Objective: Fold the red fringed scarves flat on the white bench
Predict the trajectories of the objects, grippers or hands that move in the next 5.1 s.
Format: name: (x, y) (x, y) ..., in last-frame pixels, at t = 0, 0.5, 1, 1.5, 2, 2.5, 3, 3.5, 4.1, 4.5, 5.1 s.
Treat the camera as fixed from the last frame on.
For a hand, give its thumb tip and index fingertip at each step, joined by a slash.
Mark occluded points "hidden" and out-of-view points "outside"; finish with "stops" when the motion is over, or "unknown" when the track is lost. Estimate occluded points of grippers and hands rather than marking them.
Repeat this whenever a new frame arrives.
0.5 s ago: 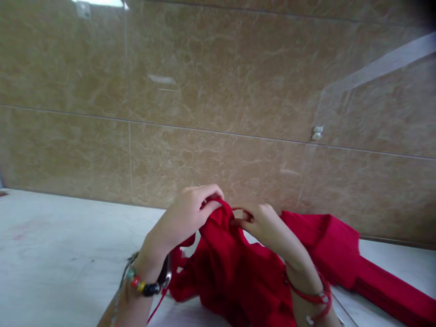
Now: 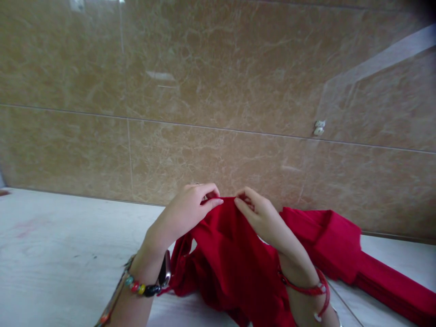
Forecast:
red fringed scarf: (233, 259) (236, 261) (236, 254) (225, 266) (217, 266) (211, 263) (211, 269) (214, 270) (214, 278) (217, 276) (211, 268)
left hand: (219, 200)/(219, 206) (200, 196)/(209, 202) (199, 210)/(202, 214) (210, 196)/(212, 206) (206, 197)/(206, 203) (192, 184)/(187, 194) (191, 186)/(185, 195) (182, 212)/(182, 217) (149, 226)/(149, 228) (196, 242)/(200, 239) (182, 230)/(185, 221)
right hand: (233, 201)/(232, 206) (247, 214)/(245, 207) (259, 192)/(258, 196) (219, 225)/(213, 208) (227, 203)/(223, 200) (238, 204)/(228, 201) (228, 215)/(226, 221) (235, 234)/(233, 234) (238, 263)/(232, 242) (244, 235)/(240, 235) (243, 241)/(237, 240)

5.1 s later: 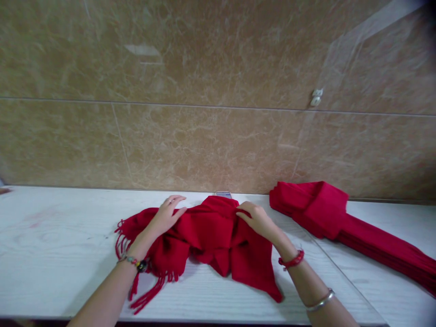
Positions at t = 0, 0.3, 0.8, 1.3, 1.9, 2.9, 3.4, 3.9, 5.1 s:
red fringed scarf: (211, 238) (211, 239) (212, 239) (211, 240) (218, 229) (218, 229) (216, 228) (218, 234) (217, 235)
left hand: (182, 209)/(184, 201) (192, 219)/(200, 216) (195, 222)/(202, 221) (195, 219)/(198, 213) (166, 223)/(172, 222) (187, 194)/(198, 190) (194, 187)/(199, 193) (216, 198)/(220, 202) (213, 209)/(215, 209)
right hand: (238, 213)/(234, 213) (235, 216)/(233, 203) (252, 214)/(238, 205) (238, 213)/(231, 206) (275, 187)/(271, 184) (231, 202)/(224, 195) (234, 201)/(226, 197) (230, 200)/(223, 196) (225, 204)/(221, 206)

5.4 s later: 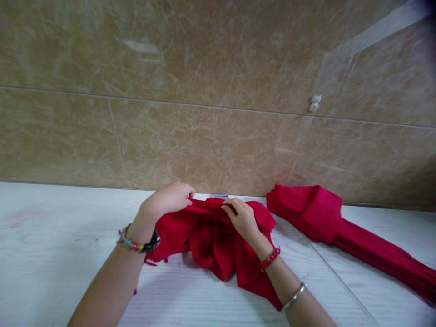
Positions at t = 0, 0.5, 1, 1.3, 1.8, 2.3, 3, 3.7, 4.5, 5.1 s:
red fringed scarf: (215, 236) (215, 237) (214, 237) (215, 235) (217, 241) (220, 220) (212, 224) (198, 218) (187, 219) (188, 213)
left hand: (189, 202)/(191, 207) (209, 203)/(212, 208) (196, 207)/(202, 196) (209, 193)/(214, 198) (217, 205)/(224, 200) (201, 167)/(204, 175) (208, 172)/(205, 184) (182, 167)/(179, 164) (178, 159)/(176, 170) (180, 156)/(177, 169)
right hand: (223, 206)/(221, 208) (224, 205)/(222, 204) (228, 203)/(224, 203) (233, 203)/(226, 201) (231, 205)/(223, 202) (271, 179)/(263, 172) (225, 182)/(222, 185) (240, 183)/(227, 181) (228, 181)/(222, 184) (227, 169)/(220, 171)

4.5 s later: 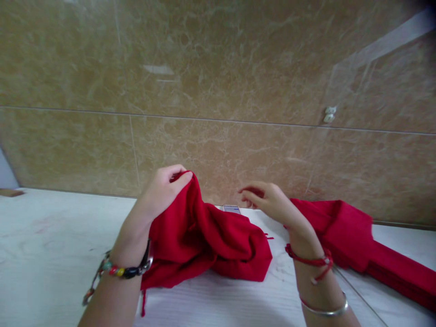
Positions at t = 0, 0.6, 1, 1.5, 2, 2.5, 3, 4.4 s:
red fringed scarf: (201, 236) (201, 229) (203, 234) (205, 242) (204, 224) (209, 236) (213, 239) (218, 247)
left hand: (193, 173)/(190, 184) (195, 171)/(191, 183) (205, 184)/(204, 180) (218, 187)/(214, 199) (174, 164)/(169, 180) (191, 180)/(187, 189) (218, 192)/(223, 189) (214, 188)/(219, 192)
right hand: (241, 196)/(235, 198) (240, 183)/(233, 184) (224, 191)/(227, 193) (232, 200)/(224, 197) (272, 189)/(260, 176) (249, 191)/(248, 196) (255, 185)/(246, 183) (237, 210)/(227, 191)

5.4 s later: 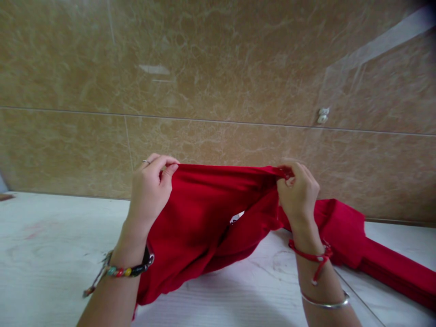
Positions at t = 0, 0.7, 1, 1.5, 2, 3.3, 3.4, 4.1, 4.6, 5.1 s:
red fringed scarf: (204, 218) (189, 230) (190, 240) (190, 246) (186, 248) (203, 245) (203, 247) (197, 250) stops
left hand: (175, 165)/(180, 168) (145, 173)/(149, 175) (154, 177)/(159, 182) (162, 185)/(164, 191) (180, 178)/(181, 184) (203, 200)/(201, 207) (208, 205)/(208, 208) (192, 201)/(193, 210) (181, 198)/(184, 204) (191, 198)/(192, 205)

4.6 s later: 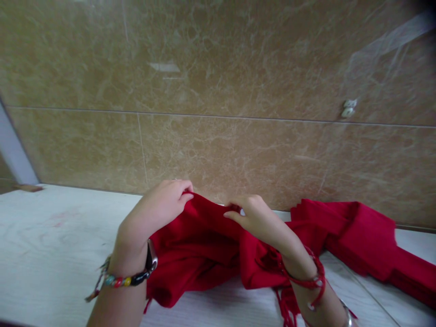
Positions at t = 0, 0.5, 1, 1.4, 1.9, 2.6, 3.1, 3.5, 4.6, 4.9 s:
left hand: (192, 195)/(194, 200) (201, 195)/(203, 202) (198, 199)/(206, 203) (202, 199)/(208, 204) (200, 194)/(205, 199) (189, 187)/(195, 188) (188, 186)/(197, 186) (212, 192)/(217, 196) (191, 182)/(200, 181) (225, 200)/(230, 193)
right hand: (227, 212)/(222, 213) (229, 207)/(225, 209) (231, 206)/(224, 209) (233, 203)/(226, 206) (234, 204)/(228, 206) (235, 210)/(234, 211) (243, 205)/(237, 207) (245, 197)/(238, 200) (236, 200)/(228, 199) (249, 192)/(239, 190)

